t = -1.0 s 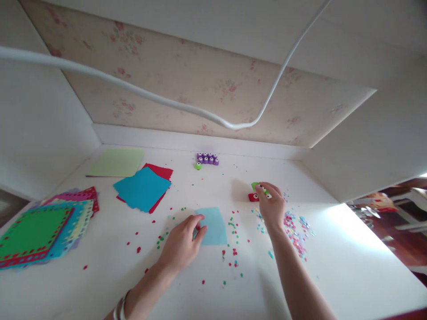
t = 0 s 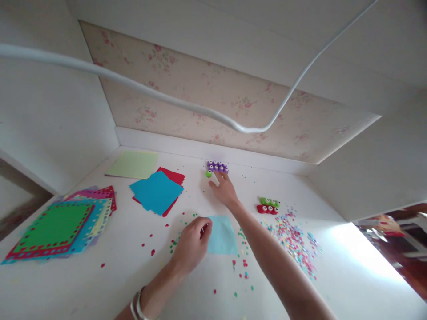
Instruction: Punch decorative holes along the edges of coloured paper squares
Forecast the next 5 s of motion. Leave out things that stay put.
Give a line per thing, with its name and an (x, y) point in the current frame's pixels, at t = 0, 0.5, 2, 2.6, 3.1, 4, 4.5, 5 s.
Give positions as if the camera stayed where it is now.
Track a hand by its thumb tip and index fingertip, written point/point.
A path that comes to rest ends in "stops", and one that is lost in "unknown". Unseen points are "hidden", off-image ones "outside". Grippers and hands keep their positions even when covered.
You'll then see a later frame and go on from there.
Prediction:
light blue paper square: (222, 236) (222, 236) (234, 224) (229, 226) stops
green craft punch: (209, 173) (205, 189) (214, 235) (214, 242) (215, 242) (213, 241) (214, 241) (217, 241)
left hand: (209, 224)/(213, 227) (193, 214)/(196, 209) (214, 238)/(216, 228) (216, 248)/(220, 233) (214, 244)/(219, 234) (213, 245)/(216, 235) (213, 245)/(217, 235) (219, 233)/(217, 230)
right hand: (213, 182)/(213, 172) (208, 193)/(204, 187) (240, 225)/(239, 217) (237, 233)/(235, 218) (230, 240)/(226, 228) stops

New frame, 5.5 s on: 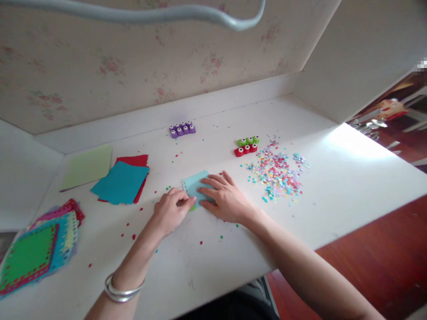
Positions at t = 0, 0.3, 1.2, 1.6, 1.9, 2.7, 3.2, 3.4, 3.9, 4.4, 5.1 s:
light blue paper square: (197, 188) (196, 189) (194, 195) (192, 194) (192, 194) (192, 194) (192, 194) (192, 194) (192, 194) (200, 197) (195, 193)
green craft punch: (191, 206) (192, 205) (183, 206) (179, 210) (215, 147) hidden hidden hidden (235, 146) stops
purple craft punch: (192, 129) (192, 129) (192, 129) (192, 129) (192, 129) (192, 129) (193, 131) (193, 130) (183, 175) (180, 189) (176, 199)
left hand: (194, 198)/(188, 208) (193, 199)/(189, 208) (177, 213)/(175, 195) (176, 214)/(170, 194) (172, 211)/(172, 198) (175, 215)/(184, 205) (176, 215)/(185, 208) (176, 215)/(184, 208) (163, 206)/(168, 196) (171, 206)/(175, 192) (171, 203)/(170, 194)
right hand: (202, 203)/(198, 193) (202, 206)/(197, 194) (194, 213)/(186, 196) (175, 218)/(166, 211) (215, 147)/(215, 145) (214, 136)/(212, 134) (183, 138)/(182, 131) (183, 137)/(184, 131) (176, 177)/(167, 171) (203, 196)/(196, 177) (201, 181)/(201, 173)

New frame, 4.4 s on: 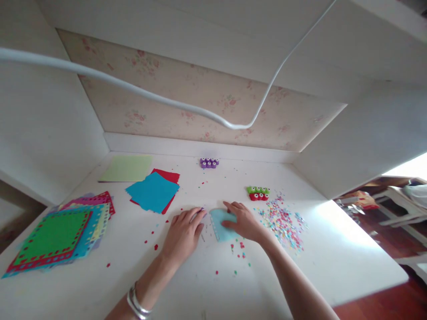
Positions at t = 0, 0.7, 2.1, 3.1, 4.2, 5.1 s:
light blue paper square: (224, 224) (227, 218) (223, 216) (223, 218) (219, 225) (216, 230)
purple craft punch: (202, 212) (199, 218) (200, 221) (198, 217) (201, 221) (203, 220)
left hand: (200, 224)/(207, 212) (200, 222)/(201, 213) (205, 224)/(203, 216) (198, 223)/(197, 213) (201, 226)/(201, 217) (198, 226)/(201, 216)
right hand: (224, 224)/(221, 205) (231, 210)/(229, 203) (229, 212)/(225, 208) (229, 213)/(225, 210) (223, 221)/(218, 218) (221, 226)/(215, 219)

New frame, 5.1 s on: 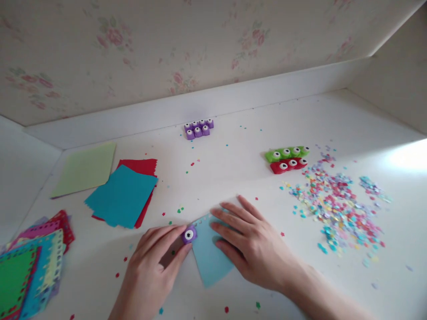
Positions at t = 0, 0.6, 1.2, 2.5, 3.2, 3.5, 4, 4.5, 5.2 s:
purple craft punch: (190, 235) (190, 234) (192, 237) (171, 259) (284, 147) (300, 140) (283, 130) (296, 145) (296, 145)
purple craft punch: (206, 131) (206, 131) (206, 131) (206, 131) (206, 131) (206, 131) (206, 131) (206, 134) (185, 225)
left hand: (185, 245)/(187, 229) (186, 244)/(187, 228) (191, 230)/(192, 229) (168, 272)/(169, 247) (186, 267)/(190, 246) (186, 259)/(194, 246) (186, 258)/(196, 251) (163, 246)/(174, 242) (179, 244)/(179, 225)
right hand: (220, 243)/(210, 229) (220, 245)/(211, 231) (221, 253)/(211, 237) (213, 275)/(199, 249) (288, 154)/(287, 150) (301, 138)/(306, 139) (275, 129)/(274, 127) (198, 138)/(198, 136) (210, 240)/(204, 207)

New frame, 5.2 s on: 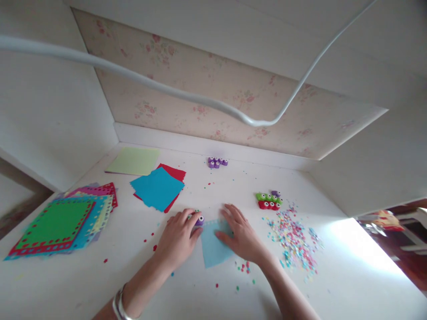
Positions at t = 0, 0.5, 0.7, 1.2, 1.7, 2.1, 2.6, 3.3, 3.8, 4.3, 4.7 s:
light blue paper square: (218, 242) (225, 235) (226, 235) (225, 238) (224, 242) (223, 242) (218, 241) stops
purple craft punch: (199, 220) (202, 224) (203, 225) (203, 226) (204, 228) (205, 231) stops
left hand: (199, 227)/(202, 215) (202, 227)/(204, 217) (202, 228)/(205, 219) (203, 229)/(206, 220) (204, 231)/(208, 222) (206, 235)/(208, 225) stops
right hand: (218, 231)/(218, 210) (231, 226)/(232, 217) (231, 224)/(232, 216) (229, 227)/(230, 217) (227, 232)/(227, 218) (225, 236)/(223, 220) (223, 243)/(219, 227) stops

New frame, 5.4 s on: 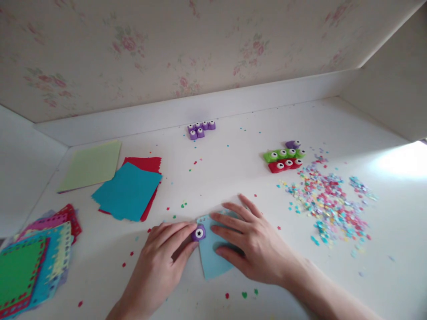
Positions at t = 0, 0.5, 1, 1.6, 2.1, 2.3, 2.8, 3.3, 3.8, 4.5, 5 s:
light blue paper square: (216, 245) (215, 247) (217, 254) (218, 256) (219, 260) (218, 258) (210, 260) stops
purple craft punch: (199, 233) (198, 233) (200, 251) (202, 260) (181, 293) (157, 286) outside (282, 163) (287, 147) (280, 153) (280, 153)
purple craft punch: (200, 133) (200, 133) (200, 133) (200, 133) (200, 133) (200, 133) (200, 133) (200, 133) (200, 133) (200, 134) (188, 213)
left hand: (193, 241)/(198, 227) (193, 244)/(195, 223) (201, 234)/(203, 230) (202, 230)/(197, 236) (190, 239)/(190, 238) (169, 246)/(175, 233) (201, 265)/(198, 236) (207, 278)/(215, 263) (200, 271)/(213, 267) (202, 268)/(216, 262) (200, 265)/(211, 268)
right hand: (221, 250)/(211, 233) (220, 250)/(211, 233) (220, 260)/(210, 238) (220, 264)/(211, 242) (220, 267)/(211, 244) (220, 264)/(212, 243) (213, 292)/(193, 276) (282, 161)/(277, 159) (288, 140)/(287, 142) (196, 139)/(191, 136) (183, 221)/(170, 207)

